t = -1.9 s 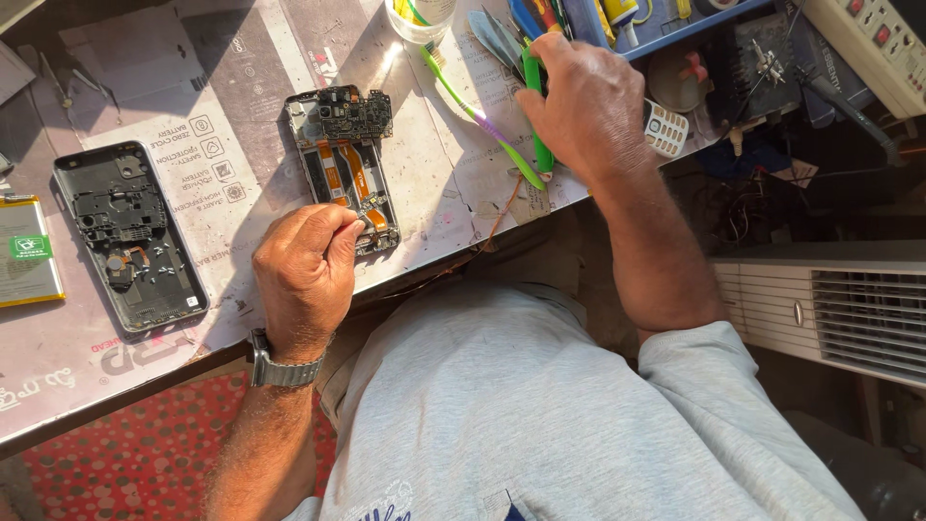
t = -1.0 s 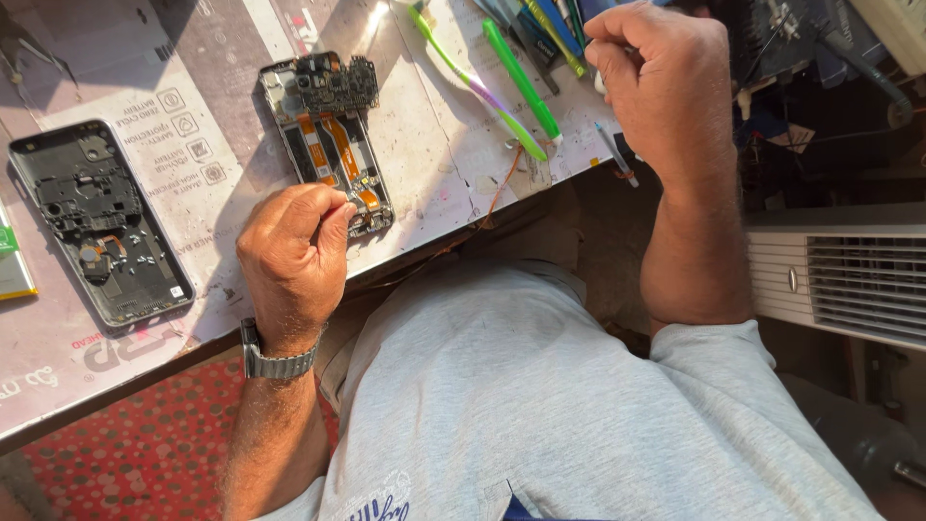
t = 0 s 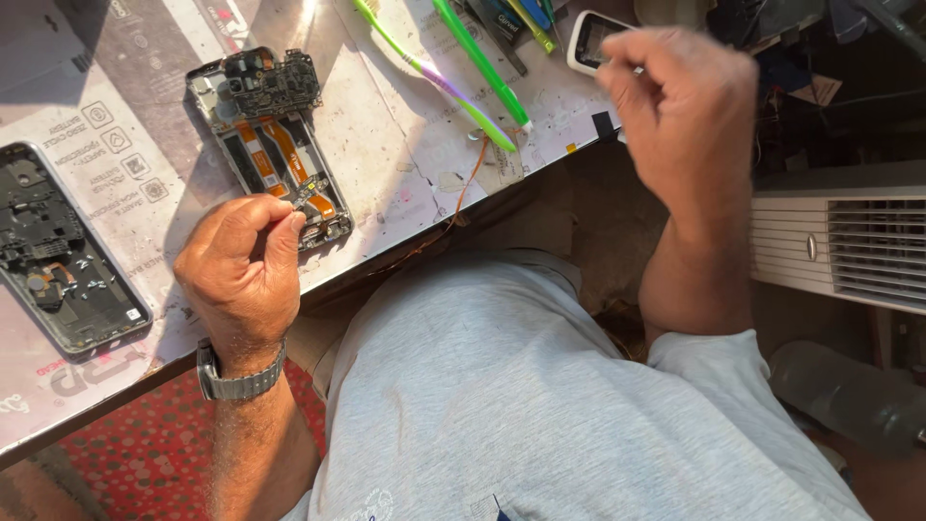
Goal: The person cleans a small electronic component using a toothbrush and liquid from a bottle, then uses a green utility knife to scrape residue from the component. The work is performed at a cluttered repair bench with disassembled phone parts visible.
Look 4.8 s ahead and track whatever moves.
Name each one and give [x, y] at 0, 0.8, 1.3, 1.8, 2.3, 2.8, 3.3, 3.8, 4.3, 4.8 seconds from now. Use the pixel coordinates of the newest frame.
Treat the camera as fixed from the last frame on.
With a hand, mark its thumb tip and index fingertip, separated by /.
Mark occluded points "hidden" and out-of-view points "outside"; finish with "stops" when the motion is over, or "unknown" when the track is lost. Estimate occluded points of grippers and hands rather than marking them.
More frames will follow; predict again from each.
green utility knife: [482, 62] [482, 62] [482, 62] [482, 62] [488, 52] [429, 160] [450, 177] [398, 163] [422, 226] [407, 244]
small black circuit board: [311, 194] [310, 200] [311, 196] [317, 194] [312, 202] [307, 198] [284, 208] [290, 190] [291, 180] [300, 182]
left hand: [296, 206]/[281, 212] [300, 211]/[283, 212] [302, 209]/[286, 210] [308, 205]/[291, 205] [304, 216]/[288, 223] [301, 211]/[285, 215] [280, 204]/[263, 207] [290, 202]/[274, 203] [281, 194]/[274, 191] [289, 197]/[276, 199]
right hand: [602, 66]/[616, 54] [494, 58]/[491, 40] [505, 49]/[500, 29] [485, 62]/[488, 47] [509, 80]/[519, 72] [464, 173]/[441, 157] [482, 160]/[464, 165] [440, 159]/[411, 134] [446, 230]/[430, 203] [440, 251]/[424, 229]

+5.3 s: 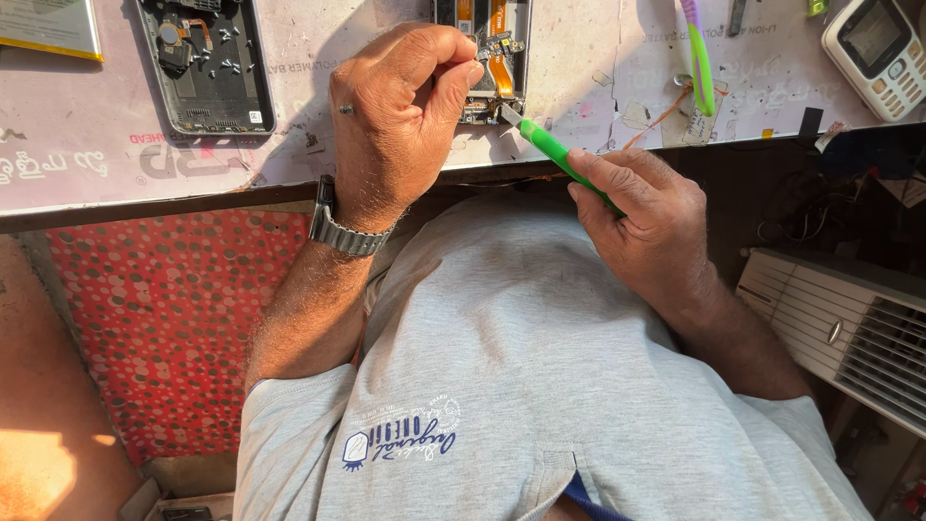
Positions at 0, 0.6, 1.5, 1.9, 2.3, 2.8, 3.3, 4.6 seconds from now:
green utility knife: [570, 164] [575, 163] [580, 150] [596, 155] [625, 127] [631, 40] stops
small black circuit board: [499, 48] [496, 49] [491, 77] [471, 109] [489, 110] [500, 106] stops
left hand: [478, 57]/[465, 52] [478, 60]/[464, 51] [467, 81]/[451, 74] [444, 115]/[436, 117] [461, 120]/[452, 120] [479, 115]/[465, 114] [487, 118]/[473, 113] [484, 127]/[471, 119]
right hand: [571, 185]/[572, 153] [575, 180]/[577, 149] [576, 170]/[587, 141] [591, 173]/[608, 146] [619, 142]/[640, 116] [568, 96]/[596, 61] [544, 97]/[555, 83] [549, 95]/[541, 85]

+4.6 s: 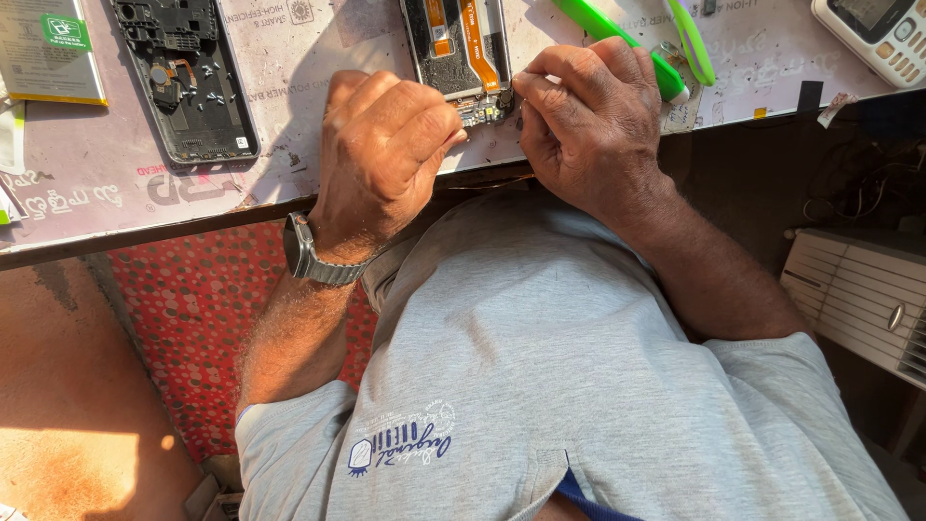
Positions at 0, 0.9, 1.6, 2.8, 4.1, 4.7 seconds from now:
small black circuit board: [483, 113] [414, 92] [419, 83] [440, 78] [445, 96] [456, 100]
left hand: [468, 135]/[452, 129] [387, 106]/[378, 114] [384, 97]/[380, 107] [422, 107]/[407, 107] [419, 111]/[412, 110] [427, 116]/[419, 113]
right hand: [534, 96]/[524, 87] [514, 119]/[505, 102] [518, 120]/[511, 109] [514, 120]/[505, 109] [460, 152]/[457, 99] [557, 107]/[567, 74]

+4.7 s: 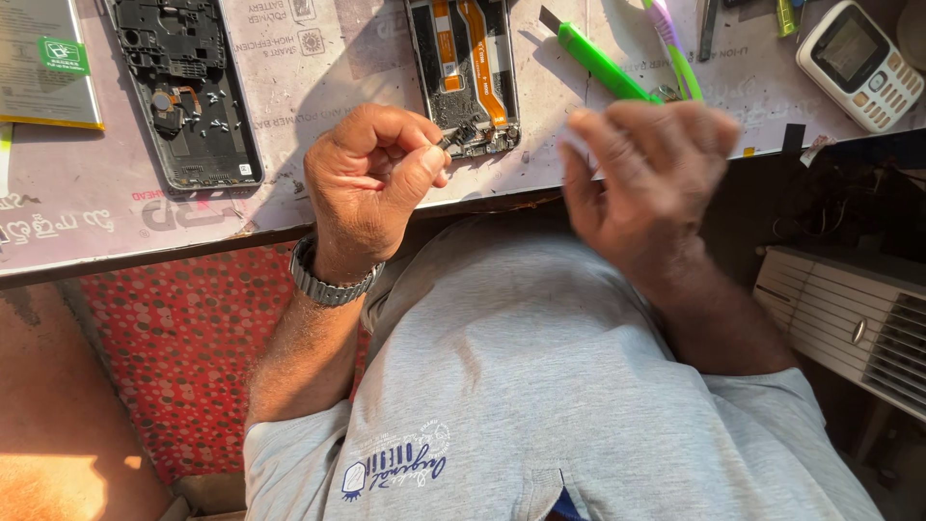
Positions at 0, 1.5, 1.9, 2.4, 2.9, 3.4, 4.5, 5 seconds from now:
green utility knife: [605, 69] [605, 199] [604, 190] [593, 201] [593, 202] [596, 202] stops
small black circuit board: [463, 136] [487, 150] stops
left hand: [434, 151]/[426, 148] [464, 162]/[449, 164] [473, 164]/[456, 168] [466, 154]/[449, 159] [466, 158]/[450, 165] [467, 158]/[450, 164] [470, 159]/[455, 160] [471, 160]/[458, 158]
right hand: [560, 145]/[571, 115] [555, 182]/[563, 168] [552, 175]/[563, 163] [541, 183]/[549, 173] [547, 184]/[550, 176] [548, 180]/[554, 172] stops

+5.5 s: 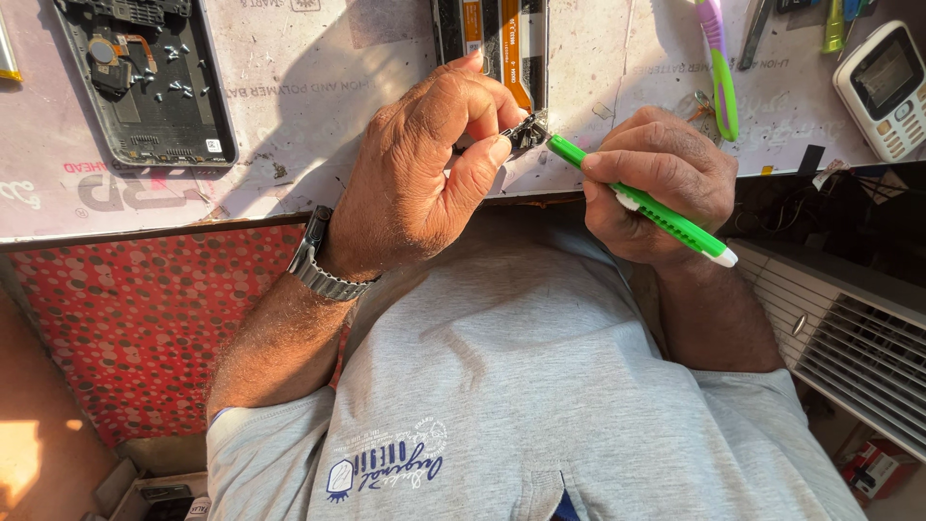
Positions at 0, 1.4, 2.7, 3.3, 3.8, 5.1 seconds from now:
small black circuit board: [524, 136] [516, 123] [473, 76] [469, 80] [468, 84] [513, 138]
left hand: [499, 139]/[482, 140] [478, 127]/[464, 128] [437, 94]/[427, 93] [433, 94]/[423, 96] [431, 101]/[420, 99] [468, 158]/[484, 146]
right hand: [580, 167]/[594, 159] [601, 181]/[622, 166] [574, 183]/[590, 168] [571, 177]/[596, 151] [583, 179]/[613, 146] [606, 180]/[631, 156]

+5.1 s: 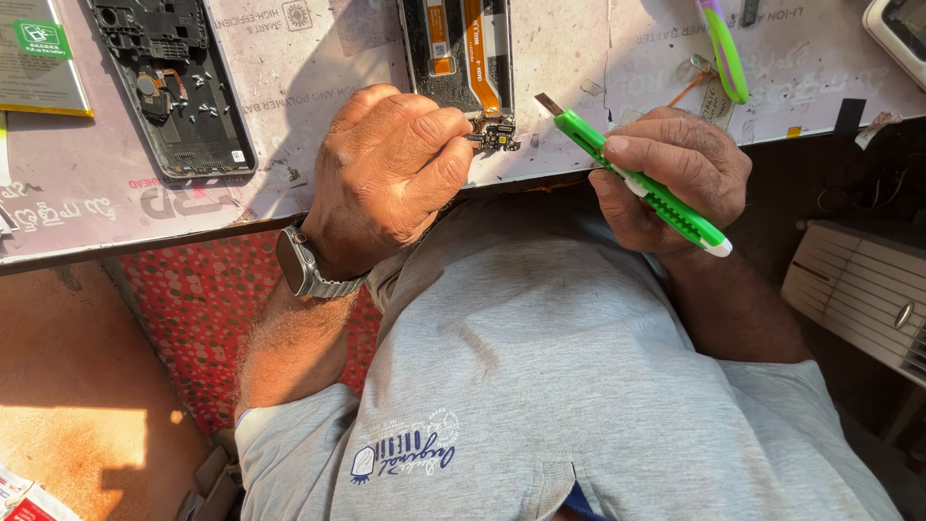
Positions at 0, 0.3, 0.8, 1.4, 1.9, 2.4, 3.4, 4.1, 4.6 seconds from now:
green utility knife: [639, 181] [643, 178] [643, 176] [646, 174] [608, 178] [624, 199] [606, 204] [635, 197] [623, 189]
small black circuit board: [493, 136] [490, 133] [486, 131] [443, 97] [443, 87] [440, 81] [416, 64] [443, 71] [452, 76]
left hand: [455, 159]/[464, 146] [446, 165]/[451, 154] [453, 140]/[450, 139] [427, 130]/[409, 116] [424, 117]/[408, 105] [421, 115]/[404, 105] [393, 103]/[377, 93] [418, 106]/[402, 101] [429, 108]/[414, 102]
right hand: [595, 168]/[614, 142] [597, 166]/[619, 140] [595, 166]/[615, 141] [595, 155]/[616, 133] [548, 175]/[574, 145] [580, 180]/[597, 161] [549, 188]/[566, 167] [581, 173]/[599, 161] [570, 165]/[586, 154]

